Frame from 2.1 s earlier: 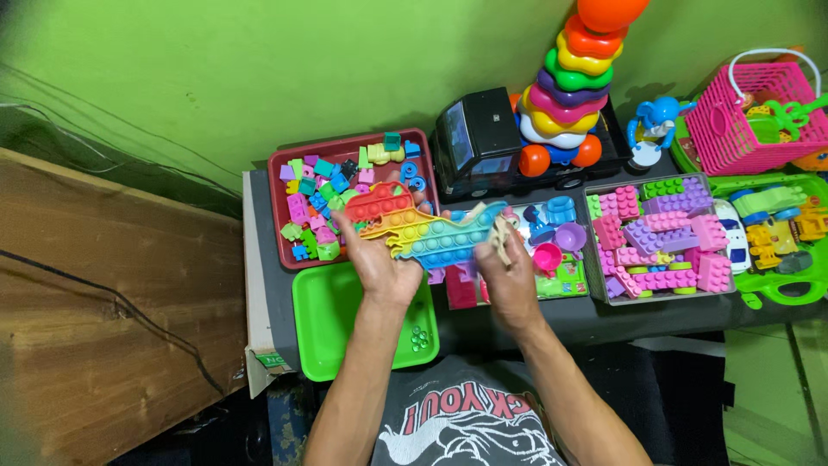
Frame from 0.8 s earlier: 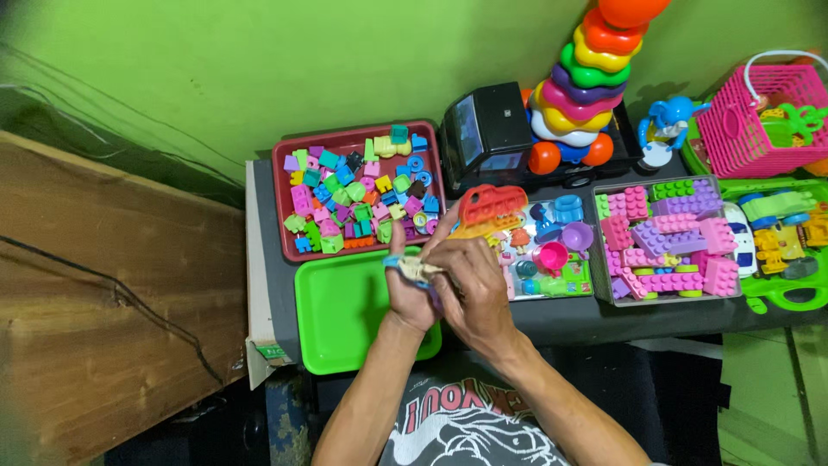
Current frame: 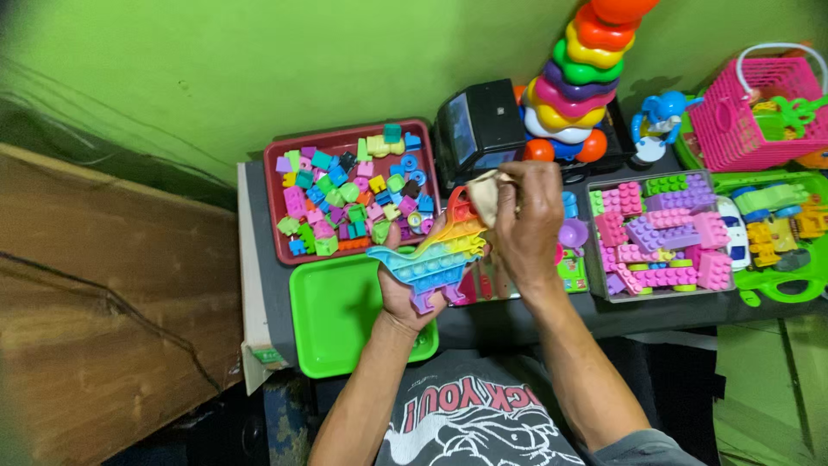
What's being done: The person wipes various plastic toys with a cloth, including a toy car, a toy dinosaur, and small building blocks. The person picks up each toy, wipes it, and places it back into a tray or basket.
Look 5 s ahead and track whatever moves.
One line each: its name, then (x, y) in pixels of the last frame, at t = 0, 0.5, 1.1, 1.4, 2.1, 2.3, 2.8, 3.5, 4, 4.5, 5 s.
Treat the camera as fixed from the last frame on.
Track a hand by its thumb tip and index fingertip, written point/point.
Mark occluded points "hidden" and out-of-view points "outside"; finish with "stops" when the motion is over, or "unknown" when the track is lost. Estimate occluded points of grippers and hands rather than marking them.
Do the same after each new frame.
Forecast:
rainbow dinosaur pop-it toy: (437, 251) (440, 254) (473, 263) (517, 251) (656, 243) (632, 232) (591, 219) (505, 256) (521, 245) (615, 268) (667, 269)
beige cloth: (486, 195) (489, 209) (535, 241) (490, 295) (721, 236) (698, 257) (648, 257) (527, 312) (557, 268) (652, 251) (731, 245)
left hand: (387, 231)/(449, 216) (394, 231)/(451, 213) (423, 237)/(490, 231) (461, 231)/(527, 219) (597, 234)/(608, 233) (610, 242)/(609, 226) (576, 235)/(595, 214) (471, 255)/(510, 236) (510, 272)/(531, 247) (612, 262)/(617, 247) (662, 256)/(662, 247)
right hand: (500, 189)/(496, 172) (478, 218)/(486, 200) (543, 239)/(541, 220) (505, 307)/(500, 287) (717, 243)/(693, 231) (708, 219)/(689, 213) (636, 257)/(652, 240) (526, 302)/(530, 290) (551, 266)/(560, 252) (651, 233)/(646, 224) (742, 226)/(728, 213)

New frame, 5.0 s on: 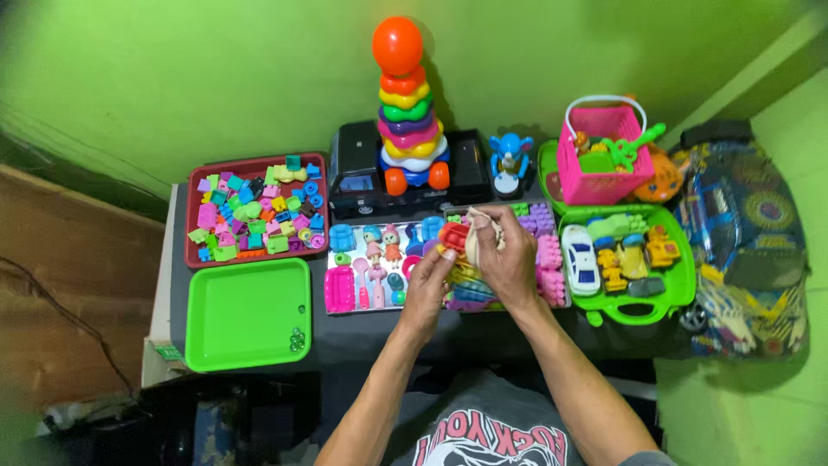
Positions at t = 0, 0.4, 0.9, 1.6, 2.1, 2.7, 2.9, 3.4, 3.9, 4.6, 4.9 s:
rainbow dinosaur pop-it toy: (463, 267) (563, 247) (598, 224) (453, 271) (369, 259) (272, 210) (240, 215) (224, 219) (311, 213) (451, 241) (477, 228)
beige cloth: (479, 238) (596, 207) (616, 184) (447, 233) (342, 221) (296, 196) (247, 203) (251, 218) (330, 228) (512, 245) (548, 242)
left hand: (452, 254)/(464, 248) (549, 242)/(552, 222) (584, 219)/(578, 205) (430, 253)/(435, 239) (355, 237)/(379, 226) (243, 218)/(275, 196) (248, 214)/(275, 198) (208, 206)/(250, 194) (289, 202)/(329, 191) (428, 228)/(442, 220) (446, 220)/(447, 215)
right hand: (478, 220)/(480, 212) (603, 187)/(598, 181) (611, 163)/(603, 159) (439, 220)/(438, 210) (338, 216)/(338, 205) (297, 221)/(282, 197) (259, 230)/(237, 206) (264, 225)/(252, 205) (323, 241)/(324, 223) (492, 237)/(492, 228) (522, 236)/(528, 228)

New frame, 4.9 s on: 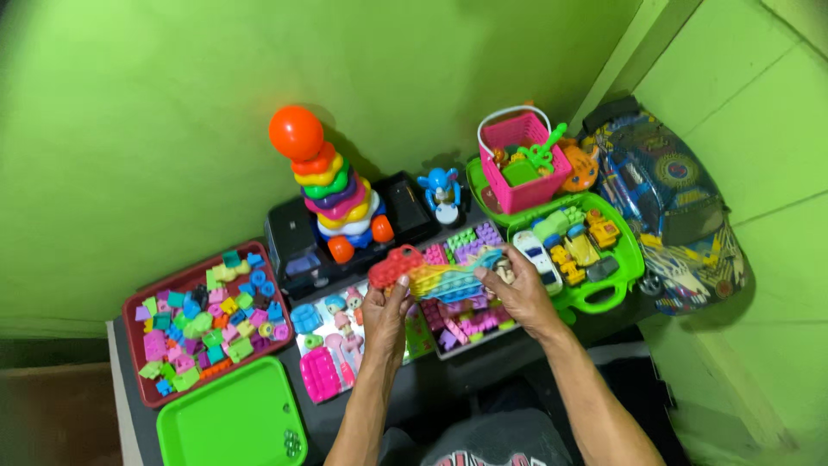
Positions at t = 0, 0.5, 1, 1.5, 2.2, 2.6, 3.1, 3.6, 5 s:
rainbow dinosaur pop-it toy: (435, 278) (525, 142) (529, 106) (524, 139) (517, 136) (519, 125) stops
beige cloth: (505, 271) (579, 113) (538, 92) (546, 85) (519, 161) (521, 186) (390, 287) (288, 332) (242, 362)
left hand: (403, 279)/(403, 272) (487, 188)/(478, 180) (500, 181)/(485, 168) (467, 231)/(450, 216) (395, 341)/(390, 325) (447, 307)/(443, 293) (407, 294)/(385, 276) (313, 365)/(317, 357) (219, 318)/(214, 313)
right hand: (478, 274)/(483, 261) (558, 128)/(565, 107) (540, 106)/(540, 80) (533, 95)/(547, 72) (515, 159)/(512, 141) (515, 189)/(511, 177) (397, 295)/(377, 269) (303, 340)/(288, 322) (240, 371)/(250, 353)

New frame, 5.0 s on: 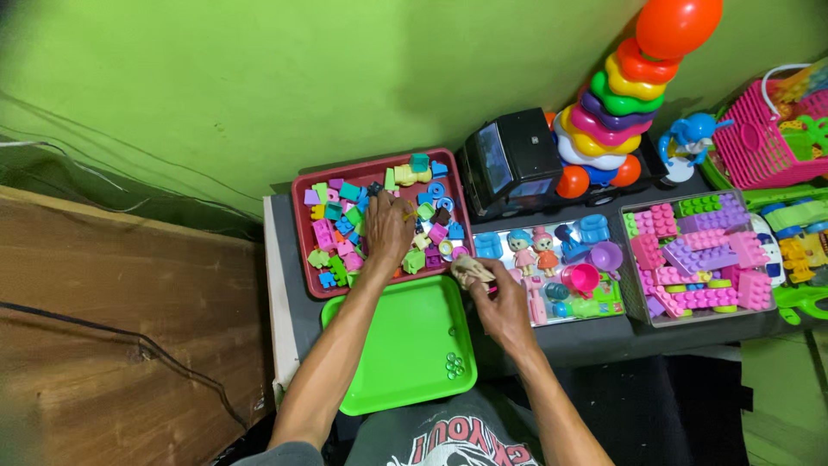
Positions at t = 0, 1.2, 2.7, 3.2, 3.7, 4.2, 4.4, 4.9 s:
beige cloth: (471, 272) (601, 293) (795, 301) (789, 279) (762, 307) (579, 312) (540, 310) (552, 304)
yellow building block: (408, 214) (569, 294) (713, 306) (713, 290) (713, 276) stops
left hand: (412, 216)/(407, 209) (587, 314)/(583, 304) (786, 314)/(763, 292) (742, 309)/(720, 286) (686, 331)/(673, 316) (517, 317)/(513, 303) (448, 274)/(445, 260) (422, 233)/(410, 213)
right hand: (473, 280)/(476, 263) (591, 291)/(588, 280) (782, 302)/(777, 291) (791, 277)/(788, 257) (739, 301)/(743, 284) (554, 310)/(560, 298) (517, 303)/(521, 292) (530, 293)/(536, 287)

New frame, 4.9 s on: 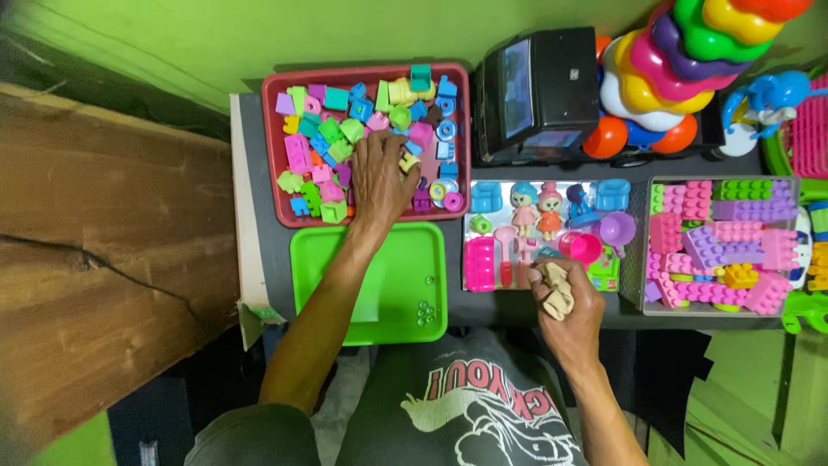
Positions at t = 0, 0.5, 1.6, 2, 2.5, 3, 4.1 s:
beige cloth: (556, 291) (533, 300) (643, 289) (728, 282) outside outside (677, 269)
pink building block: (420, 133) (435, 155) (640, 302) (752, 299) outside outside (678, 302)
left hand: (415, 166)/(403, 139) (438, 163)/(421, 144) (603, 296)/(605, 278) (696, 285)/(687, 268) (816, 326)/outside outside (682, 322)/(681, 314)
right hand: (533, 272)/(543, 266) (511, 282)/(520, 273) (628, 279)/(615, 281) (724, 280)/(706, 267) outside/(818, 271) outside (670, 269)/(651, 260)

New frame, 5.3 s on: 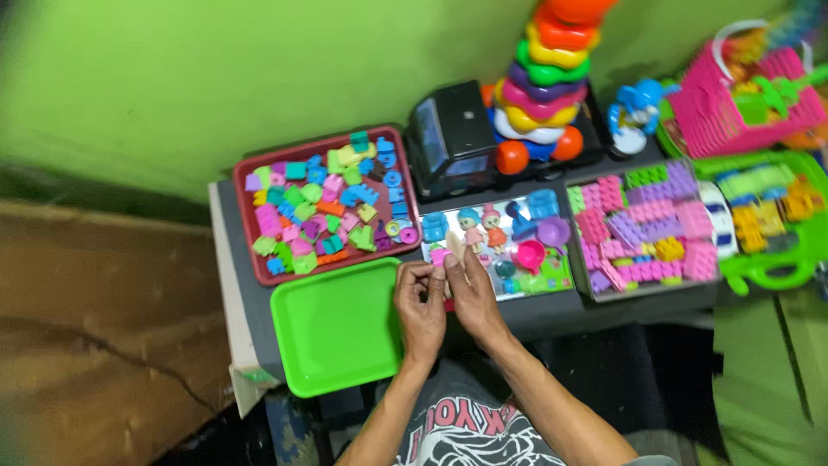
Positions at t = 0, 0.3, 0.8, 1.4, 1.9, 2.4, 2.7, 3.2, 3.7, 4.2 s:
beige cloth: (455, 249) (499, 264) (651, 259) (660, 210) (501, 239) (421, 260) (405, 265) (406, 265) (529, 267) (607, 275)
pink building block: (440, 258) (477, 263) (591, 204) (586, 192) stops
teal building block: (333, 245) (333, 245) (333, 245) (333, 245) (333, 245) (333, 245) (333, 238) (395, 260) (504, 291) (594, 304)
left hand: (443, 270)/(439, 272) (481, 278)/(470, 251) (599, 219)/(596, 192) (597, 213)/(587, 190) (471, 274)/(460, 255) (330, 254)/(314, 234) (338, 252)/(325, 231) (395, 277)/(391, 250) (505, 308)/(499, 280) (599, 318)/(594, 291)
right hand: (450, 261)/(444, 251) (487, 264)/(485, 265) (648, 251)/(628, 247) (655, 209)/(637, 209) (501, 251)/(489, 226) (413, 267)/(413, 253) (395, 275)/(398, 264) (393, 264)/(400, 246) (519, 258)/(511, 248) (595, 266)/(584, 265)

